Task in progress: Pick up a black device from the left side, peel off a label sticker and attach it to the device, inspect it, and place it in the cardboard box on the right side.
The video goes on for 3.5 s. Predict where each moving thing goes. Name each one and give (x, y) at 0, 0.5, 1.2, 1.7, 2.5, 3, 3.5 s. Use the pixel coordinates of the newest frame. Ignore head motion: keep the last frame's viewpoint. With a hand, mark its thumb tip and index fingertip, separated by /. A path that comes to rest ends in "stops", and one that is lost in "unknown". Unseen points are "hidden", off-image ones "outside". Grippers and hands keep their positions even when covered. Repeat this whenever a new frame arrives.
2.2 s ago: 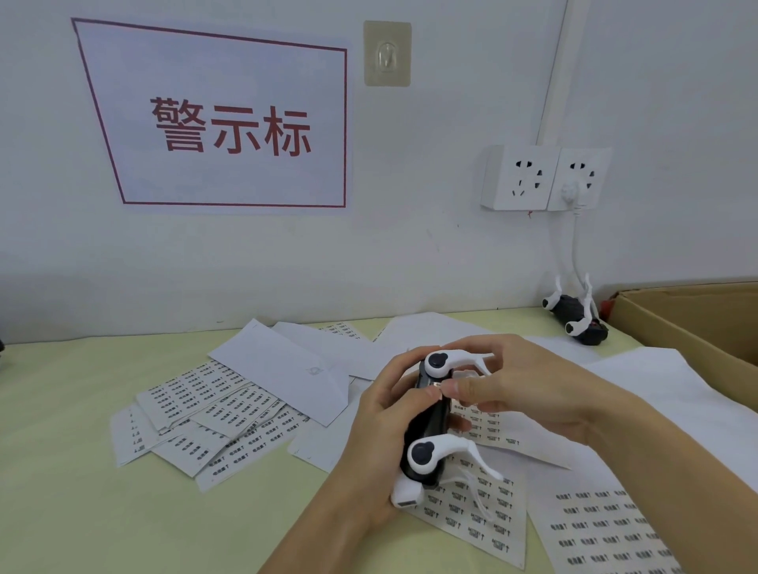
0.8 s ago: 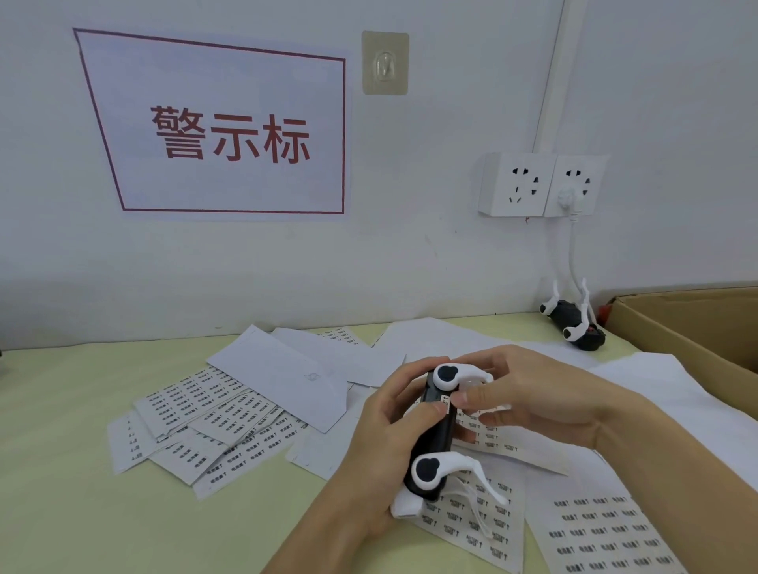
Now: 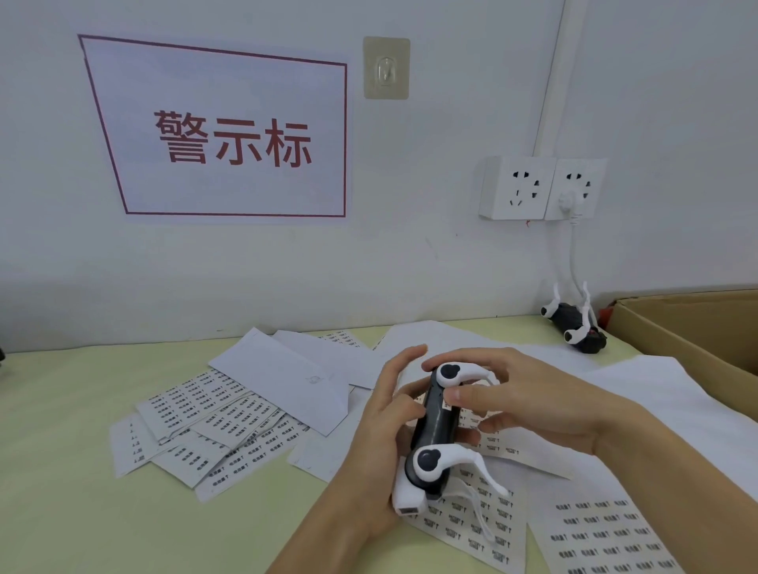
black robot dog toy with white legs: (435, 433) (432, 366) (397, 377) (399, 376) (420, 360) (402, 367) (412, 369)
left hand: (433, 413)/(444, 349) (401, 363)/(412, 350) (341, 360)/(362, 365) (353, 366)/(363, 371) (360, 359)/(373, 339) (345, 358)/(364, 353) (376, 350)/(380, 346)
right hand: (441, 391)/(420, 368) (450, 362)/(447, 331) (451, 370)/(431, 347) (448, 369)/(431, 351) (474, 360)/(450, 334) (454, 372)/(443, 326) (464, 367)/(449, 336)

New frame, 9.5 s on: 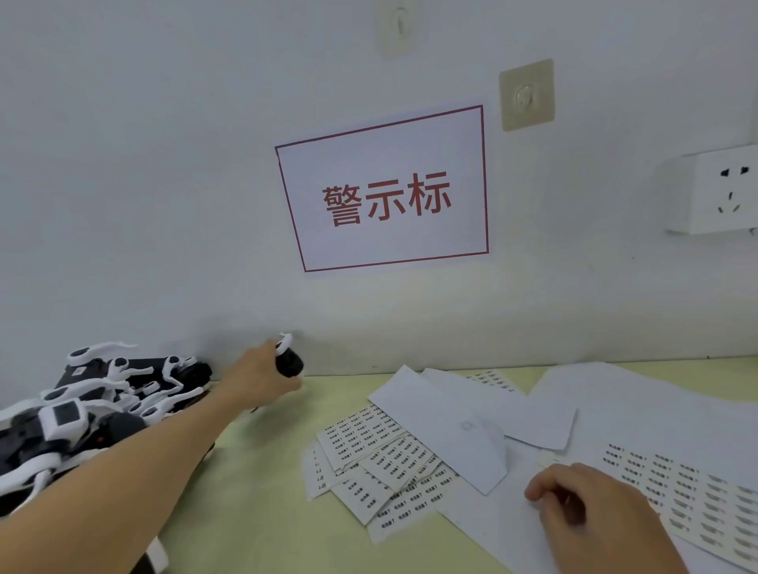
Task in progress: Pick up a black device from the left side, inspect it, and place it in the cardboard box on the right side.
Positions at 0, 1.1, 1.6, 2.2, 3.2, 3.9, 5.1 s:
black robot dog toy with white legs: (282, 361) (489, 457) (492, 499) (493, 491) (499, 489) (500, 480) (492, 491)
left hand: (296, 379)/(281, 358) (487, 457)/(497, 421) (504, 446)/(511, 424) (420, 448)/(449, 429) (460, 478)/(469, 440) (456, 474)/(470, 438) (443, 440)/(458, 419)
right hand: (533, 502)/(522, 514) (560, 495)/(540, 507) (549, 494)/(519, 432) (536, 476)/(526, 444) (552, 464)/(536, 433) (548, 465)/(538, 429) (521, 477)/(508, 453)

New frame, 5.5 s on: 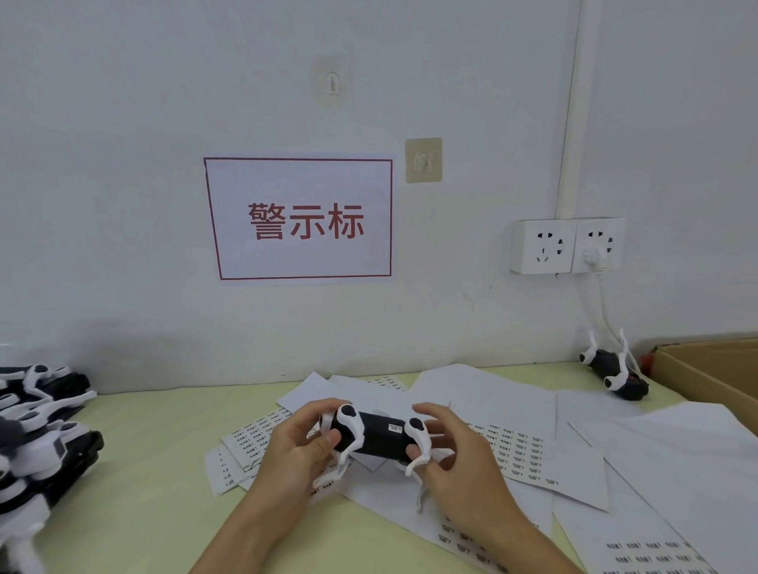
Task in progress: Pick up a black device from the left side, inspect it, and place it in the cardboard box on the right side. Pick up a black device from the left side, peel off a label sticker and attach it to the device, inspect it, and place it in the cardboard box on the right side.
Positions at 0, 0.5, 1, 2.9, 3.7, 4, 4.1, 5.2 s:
black robot dog toy with white legs: (379, 434) (404, 423) hidden hidden hidden hidden hidden hidden
right hand: (407, 448)/(406, 410) (429, 401)/(423, 400) unknown

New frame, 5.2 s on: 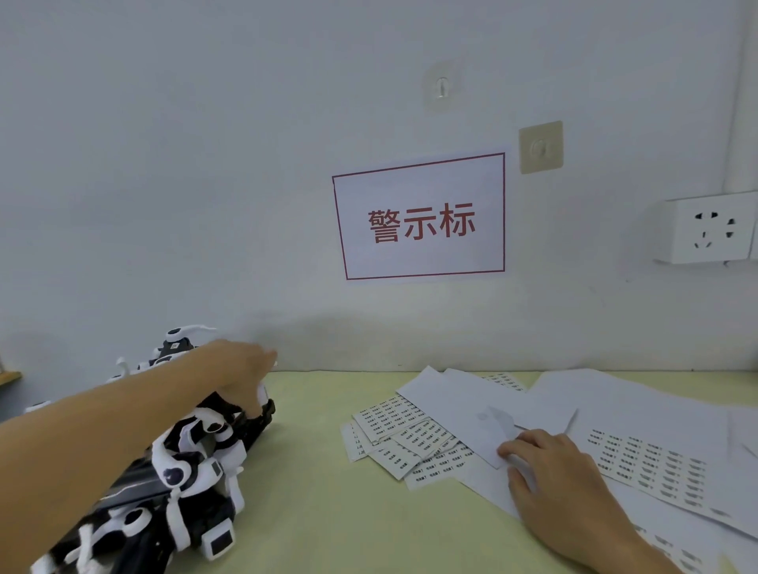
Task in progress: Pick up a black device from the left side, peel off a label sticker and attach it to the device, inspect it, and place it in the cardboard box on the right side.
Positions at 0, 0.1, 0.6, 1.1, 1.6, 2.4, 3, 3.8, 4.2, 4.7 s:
black robot dog toy with white legs: (251, 393) (257, 380) (350, 322) (509, 387) (509, 397) (453, 418) (461, 409) (452, 403) stops
white sheet of label stickers: (666, 473) (666, 473) (666, 473) (666, 473) (666, 473) (666, 473) (666, 473) (666, 473) (666, 473) (656, 441)
left hand: (257, 409)/(261, 371) (277, 390)/(277, 352) (352, 281)/(344, 296) (459, 360)/(486, 410) (473, 382)/(472, 417) (427, 382)/(424, 389) (461, 420)/(478, 393) (572, 451)/(588, 420) (573, 457)/(578, 446) (571, 457)/(573, 443)
right hand: (506, 456)/(489, 440) (505, 457)/(489, 441) (505, 457)/(489, 437) (542, 409)/(545, 373) (541, 409)/(544, 391) (556, 440)/(538, 412) (560, 443)/(537, 424) (603, 411)/(579, 393) outside/(747, 449) (691, 456)/(698, 402)

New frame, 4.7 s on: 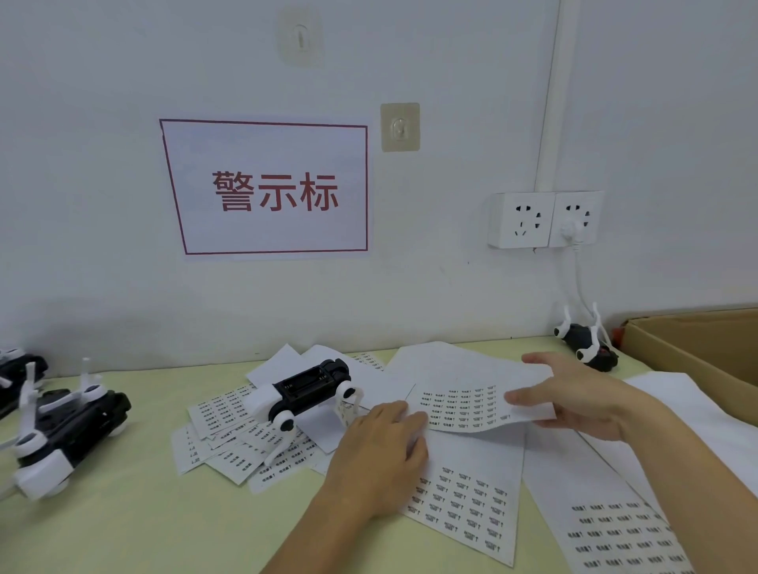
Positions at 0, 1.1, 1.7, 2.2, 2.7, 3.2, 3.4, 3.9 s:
white sheet of label stickers: (483, 400) (452, 325) (452, 320) (444, 320) stops
left hand: (419, 426)/(422, 412) (433, 359)/(441, 356) (433, 356)/(441, 357) (430, 354)/(434, 361) (426, 357)/(434, 364) (428, 358)/(442, 366) (429, 359)/(440, 368) (429, 359)/(436, 369)
right hand: (507, 409)/(513, 363) (448, 358)/(462, 295) (437, 358)/(454, 299) (429, 361)/(450, 288) (432, 364)/(447, 292) (432, 365)/(446, 298) stops

